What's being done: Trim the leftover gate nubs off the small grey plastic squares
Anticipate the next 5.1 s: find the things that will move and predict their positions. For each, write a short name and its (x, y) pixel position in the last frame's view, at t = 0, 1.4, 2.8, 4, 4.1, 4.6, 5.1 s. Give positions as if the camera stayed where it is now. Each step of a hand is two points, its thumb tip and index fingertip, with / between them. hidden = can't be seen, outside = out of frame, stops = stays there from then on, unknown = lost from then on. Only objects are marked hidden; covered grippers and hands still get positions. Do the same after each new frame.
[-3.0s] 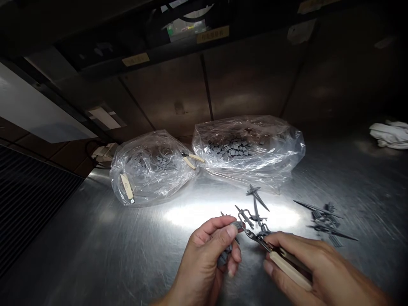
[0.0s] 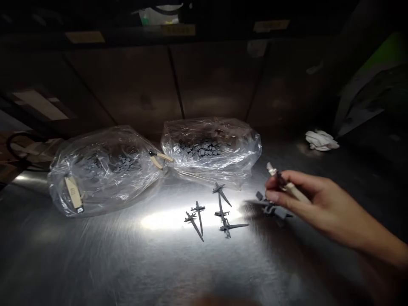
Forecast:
cream-handled flush cutters: (287, 185) (264, 239) (275, 208) (248, 218) (258, 211) (242, 254) (248, 236)
bunch of small grey plastic squares: hidden (200, 239) (209, 243) (210, 263) (200, 256) (193, 252) (198, 249)
grey plastic sprue: (270, 204) (229, 217) (242, 224) hidden hidden hidden hidden
grey plastic sprue: hidden hidden hidden (217, 229) (212, 223) (202, 206) (223, 213)
left hand: (230, 261)/(242, 279) (228, 228)/(223, 233) (229, 230)/(226, 238) (225, 231)/(229, 254) (218, 225)/(216, 236) (207, 219)/(206, 214) (216, 220)/(214, 217)
right hand: (267, 198)/(267, 195) (255, 250)/(256, 247) (264, 218)/(267, 222) (230, 227)/(227, 222) (239, 223)/(235, 220) (243, 272)/(229, 256) (237, 246)/(241, 248)

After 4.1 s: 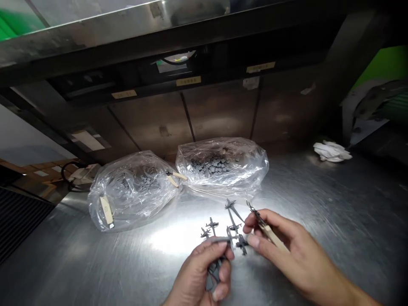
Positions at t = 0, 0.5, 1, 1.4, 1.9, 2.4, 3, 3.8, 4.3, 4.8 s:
cream-handled flush cutters: (265, 227) (255, 271) (260, 253) (261, 256) (261, 257) (266, 250) (298, 212) (266, 274) (268, 254) (267, 257)
bunch of small grey plastic squares: (214, 270) (208, 266) (212, 263) (212, 264) (210, 262) (212, 266) (223, 275) outside (220, 281) (211, 265)
grey plastic sprue: (224, 240) (214, 223) (234, 230) (237, 236) (240, 238) (241, 232) (229, 231) stops
grey plastic sprue: (289, 228) (289, 228) (289, 228) (289, 228) (289, 228) (289, 226) (289, 223) (246, 258) (242, 239) (238, 233)
left hand: (229, 241)/(228, 252) (219, 234)/(218, 230) (227, 235)/(225, 233) (229, 237)/(227, 237) (228, 238)/(227, 240) (229, 237)/(224, 237) (233, 246)/(237, 261) (254, 268)/(259, 299) (239, 247)/(238, 255) (230, 241)/(226, 237)
right hand: (247, 238)/(244, 236) (256, 290)/(243, 273) (249, 262)/(254, 266) (250, 266)/(250, 261) (251, 271)/(255, 271) (255, 266)/(260, 269) (293, 222)/(295, 223) (265, 273)/(258, 281) (258, 255)/(250, 252) (258, 267)/(262, 267)

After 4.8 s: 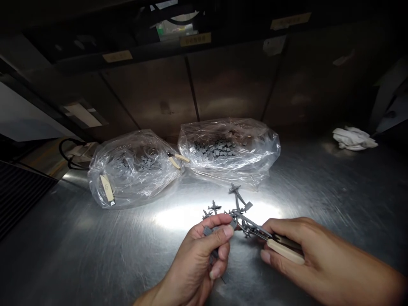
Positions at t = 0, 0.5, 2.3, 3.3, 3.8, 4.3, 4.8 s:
cream-handled flush cutters: (271, 241) (272, 245) (277, 210) (272, 225) (267, 239) stops
bunch of small grey plastic squares: (212, 247) (214, 245) hidden hidden (233, 267) stops
grey plastic sprue: (242, 218) (244, 220) (251, 227) stops
grey plastic sprue: hidden hidden hidden (245, 227) (225, 215) (234, 223) (237, 223)
left hand: (234, 225)/(229, 220) (237, 225)/(229, 221) (240, 260)/(256, 249) (244, 234)/(244, 233) (234, 227)/(224, 214) (234, 226)/(228, 217) (235, 227)/(226, 218)
right hand: (262, 251)/(264, 251) (263, 257)/(273, 262) (273, 216)/(272, 217) (250, 229)/(252, 234) (258, 248)/(248, 242) (255, 249)/(250, 246) (258, 246)/(252, 247)

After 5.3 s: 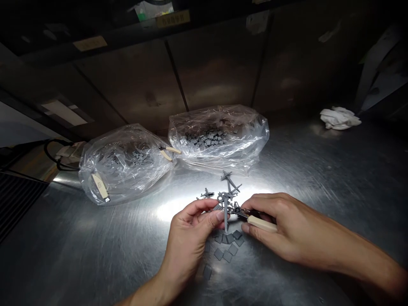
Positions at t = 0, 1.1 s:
cream-handled flush cutters: (252, 218) (281, 176)
grey plastic sprue: (226, 208) (208, 205)
left hand: (224, 210)/(216, 204) (203, 200)/(206, 195)
right hand: (248, 227)/(243, 228) (270, 179)/(280, 170)

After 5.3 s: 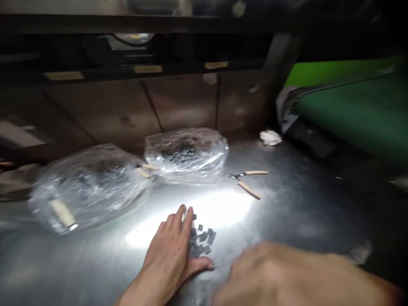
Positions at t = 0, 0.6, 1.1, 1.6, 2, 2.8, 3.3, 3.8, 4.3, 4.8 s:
cream-handled flush cutters: (245, 180) (240, 182) (248, 178) (248, 175) (212, 189) (194, 204) stops
bunch of small grey plastic squares: (201, 239) (207, 217) (199, 228) stops
small grey plastic square: hidden hidden hidden (187, 224) (179, 204) (177, 207) stops
left hand: (206, 264)/(191, 211) (222, 228)/(210, 198) (190, 244)/(193, 232) (195, 226)/(191, 224) (179, 204)/(179, 201) (178, 205)/(179, 201) (181, 207)/(181, 202) stops

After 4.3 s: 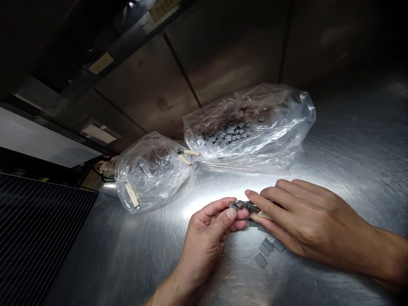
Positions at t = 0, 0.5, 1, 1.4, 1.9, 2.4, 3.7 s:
left hand: (238, 210)/(237, 200) (237, 209)/(236, 199) (230, 204)/(227, 196) (228, 202)/(229, 200) (230, 205)/(233, 203) (232, 207)/(237, 206) (237, 211)/(241, 210)

